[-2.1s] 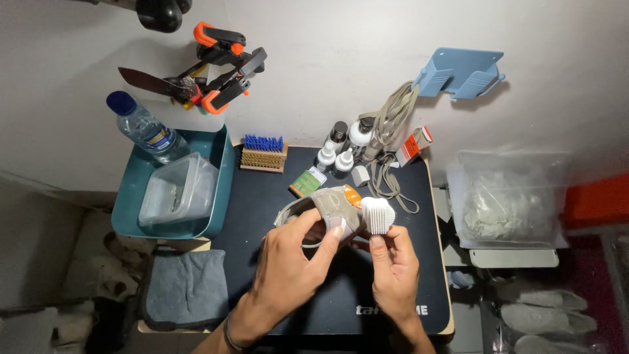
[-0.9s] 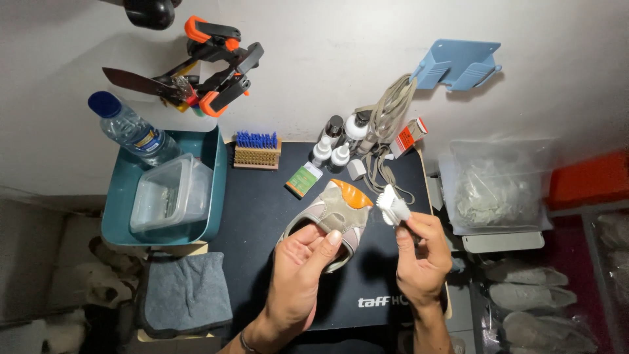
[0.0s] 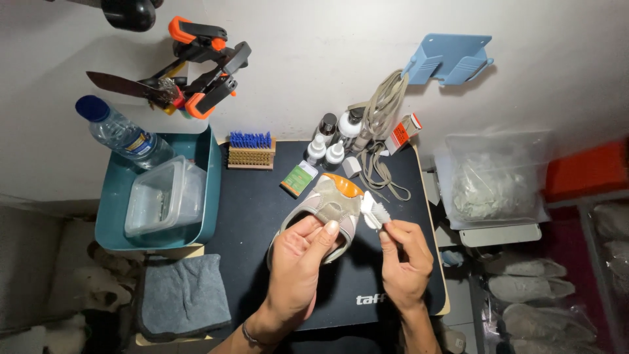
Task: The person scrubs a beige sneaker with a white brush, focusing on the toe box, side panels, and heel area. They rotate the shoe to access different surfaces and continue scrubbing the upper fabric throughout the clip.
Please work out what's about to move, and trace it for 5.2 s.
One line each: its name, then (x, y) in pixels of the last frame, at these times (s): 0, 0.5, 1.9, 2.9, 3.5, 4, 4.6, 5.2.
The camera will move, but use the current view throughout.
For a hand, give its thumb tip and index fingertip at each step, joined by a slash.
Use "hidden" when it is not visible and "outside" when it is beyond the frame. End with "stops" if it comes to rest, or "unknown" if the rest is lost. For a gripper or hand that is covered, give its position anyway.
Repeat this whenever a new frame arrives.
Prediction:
beige sneaker: (322, 213) (320, 216) (321, 226) (332, 247) (330, 258) (322, 251) (314, 251) (306, 248)
white brush: (375, 212) (369, 217) (407, 226) (370, 272) (378, 236) (383, 240) (367, 272) (367, 270)
left hand: (337, 223)/(348, 206) (337, 222)/(350, 209) (350, 239)/(354, 220) (402, 300)/(356, 274) (380, 298)/(330, 297) (378, 286)/(338, 284) (384, 290)/(347, 276) (383, 296)/(347, 271)
right hand: (385, 234)/(385, 225) (371, 242)/(370, 233) (413, 247)/(420, 232) (379, 245)/(393, 254) (390, 217)/(400, 228) (400, 220)/(409, 233) (378, 244)/(388, 257) (383, 243)/(391, 255)

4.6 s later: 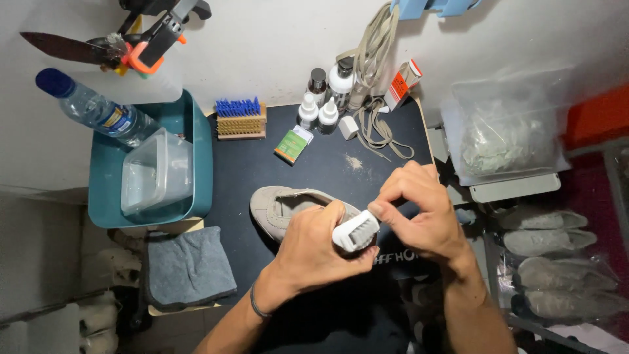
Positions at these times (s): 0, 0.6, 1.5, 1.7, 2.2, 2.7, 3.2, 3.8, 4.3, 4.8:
beige sneaker: (300, 214) (293, 212) (305, 204) (305, 198) (301, 194) (293, 198) (291, 194) (294, 195) (290, 198) (288, 201)
white brush: (357, 232) (356, 230) (394, 186) (370, 189) (385, 186) (371, 184) (361, 186) (358, 170) (361, 188) (351, 197)
left hand: (376, 250)/(335, 238) (376, 256)/(338, 233) (336, 196)/(320, 219) (339, 184)/(323, 208) (322, 173)/(310, 199) (305, 171)/(305, 198) (297, 166)/(303, 192) (300, 166)/(298, 193) (297, 169)/(294, 197) (298, 172)/(296, 198)
right hand: (368, 202)/(380, 215) (372, 201)/(382, 213) (418, 178)/(407, 189) (398, 189)/(398, 194) (410, 195)/(406, 198) (393, 191)/(388, 199) (381, 194)/(378, 203) (378, 184)/(376, 189) (380, 199)/(376, 206) (370, 208)/(367, 217)

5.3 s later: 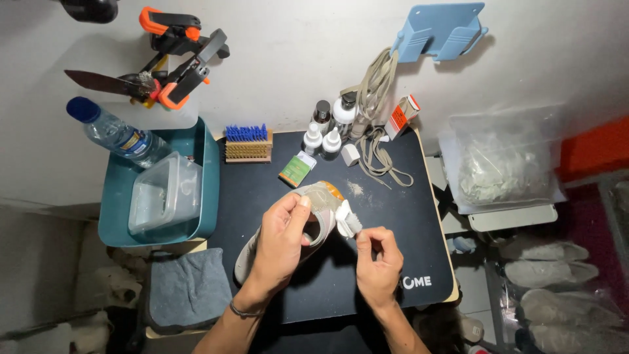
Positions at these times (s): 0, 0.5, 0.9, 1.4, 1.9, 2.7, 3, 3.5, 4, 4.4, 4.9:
beige sneaker: (295, 226) (292, 226) (293, 227) (289, 227) (284, 219) (293, 223) (299, 229) (294, 230) (291, 236) (292, 233) (288, 245)
white brush: (348, 220) (343, 212) (330, 192) (340, 199) (338, 215) (375, 191) (368, 154) (358, 178) (365, 178) (382, 188) (378, 191)
left hand: (307, 200)/(307, 224) (303, 195)/(317, 206) (298, 190)/(314, 206) (294, 194)/(310, 204) (281, 192)/(294, 207) (284, 179)/(302, 192) (299, 183)/(310, 197) (295, 179)/(304, 192) (323, 201)/(309, 206) (336, 232)/(291, 191) (330, 222)/(329, 204)
right hand: (362, 234)/(361, 241) (355, 231)/(354, 239) (348, 205)/(348, 210) (358, 214)/(356, 221) (358, 224)/(359, 236) (385, 209)/(363, 218) (341, 184)/(346, 182) (329, 211)/(341, 204) (336, 221)/(351, 209) (331, 237)/(360, 220) (327, 248)/(360, 223)

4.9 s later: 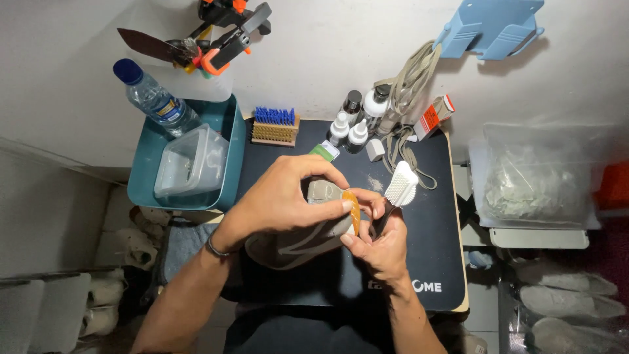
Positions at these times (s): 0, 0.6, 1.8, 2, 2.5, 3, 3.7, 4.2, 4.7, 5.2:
beige sneaker: (303, 226) (307, 226) (336, 232) (333, 232) (323, 234) (321, 231) (331, 225) (344, 221) (324, 231) (314, 234)
white brush: (400, 186) (407, 179) (425, 187) (426, 191) (395, 185) (369, 201) (411, 195) (426, 198) (413, 209) (392, 212)
left hand: (349, 207)/(350, 190) (344, 180)/(347, 176) (340, 194)/(340, 171) (337, 191)/(337, 170) (300, 184)/(295, 167) (282, 208)/(262, 194) (323, 229)/(315, 233) (337, 228)/(331, 226) (346, 209)/(344, 202) (329, 215)/(324, 204)
right hand: (340, 236)/(377, 216) (347, 225)/(379, 209) (376, 195)/(394, 213) (372, 194)/(393, 213) (362, 205)/(383, 224) (345, 235)/(359, 227) (379, 205)/(373, 202) (392, 212)/(397, 207) (378, 212)/(392, 237) (348, 221)/(375, 243)

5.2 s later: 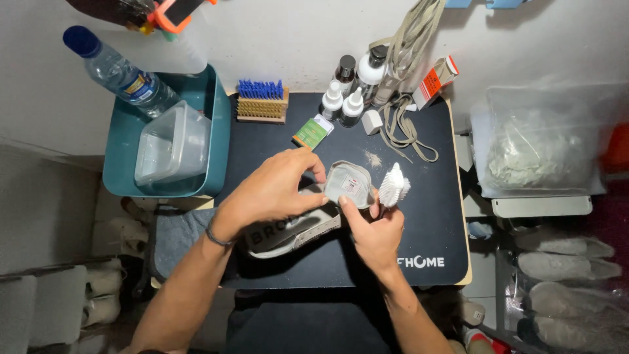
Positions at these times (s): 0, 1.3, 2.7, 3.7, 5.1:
beige sneaker: (310, 214) (318, 230) (310, 217) (316, 207) (320, 205)
white brush: (393, 187) (376, 162) (386, 228) (382, 208) (339, 197)
left hand: (325, 193)/(319, 182) (316, 190)/(317, 184) (307, 243)/(315, 250) (303, 199)/(324, 183) (313, 204)/(341, 192)
right hand: (346, 199)/(375, 221) (343, 193)/(369, 205) (338, 214)/(359, 242) (363, 221)/(387, 237) (359, 218)/(354, 208)

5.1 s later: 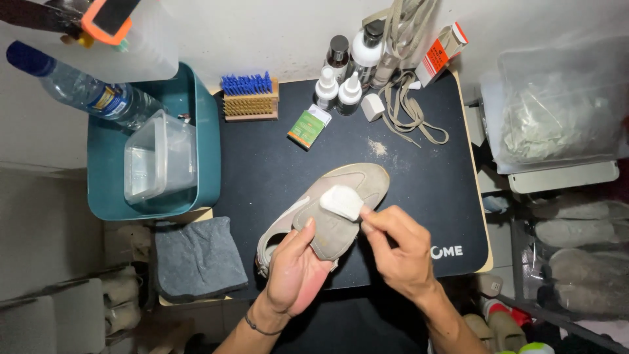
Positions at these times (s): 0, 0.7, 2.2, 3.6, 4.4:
beige sneaker: (322, 216) (323, 220) (333, 211) (336, 201) (332, 200)
white brush: (342, 203) (349, 191) (368, 189) (345, 204) (363, 190)
left hand: (313, 216)/(344, 198) (334, 242)/(349, 208) (329, 228)/(342, 199) (270, 206)/(348, 180) (264, 202)/(343, 177)
right hand: (366, 224)/(361, 215) (371, 215)/(366, 205) (388, 211)/(384, 202) (370, 223)/(365, 215) (383, 213)/(380, 203)

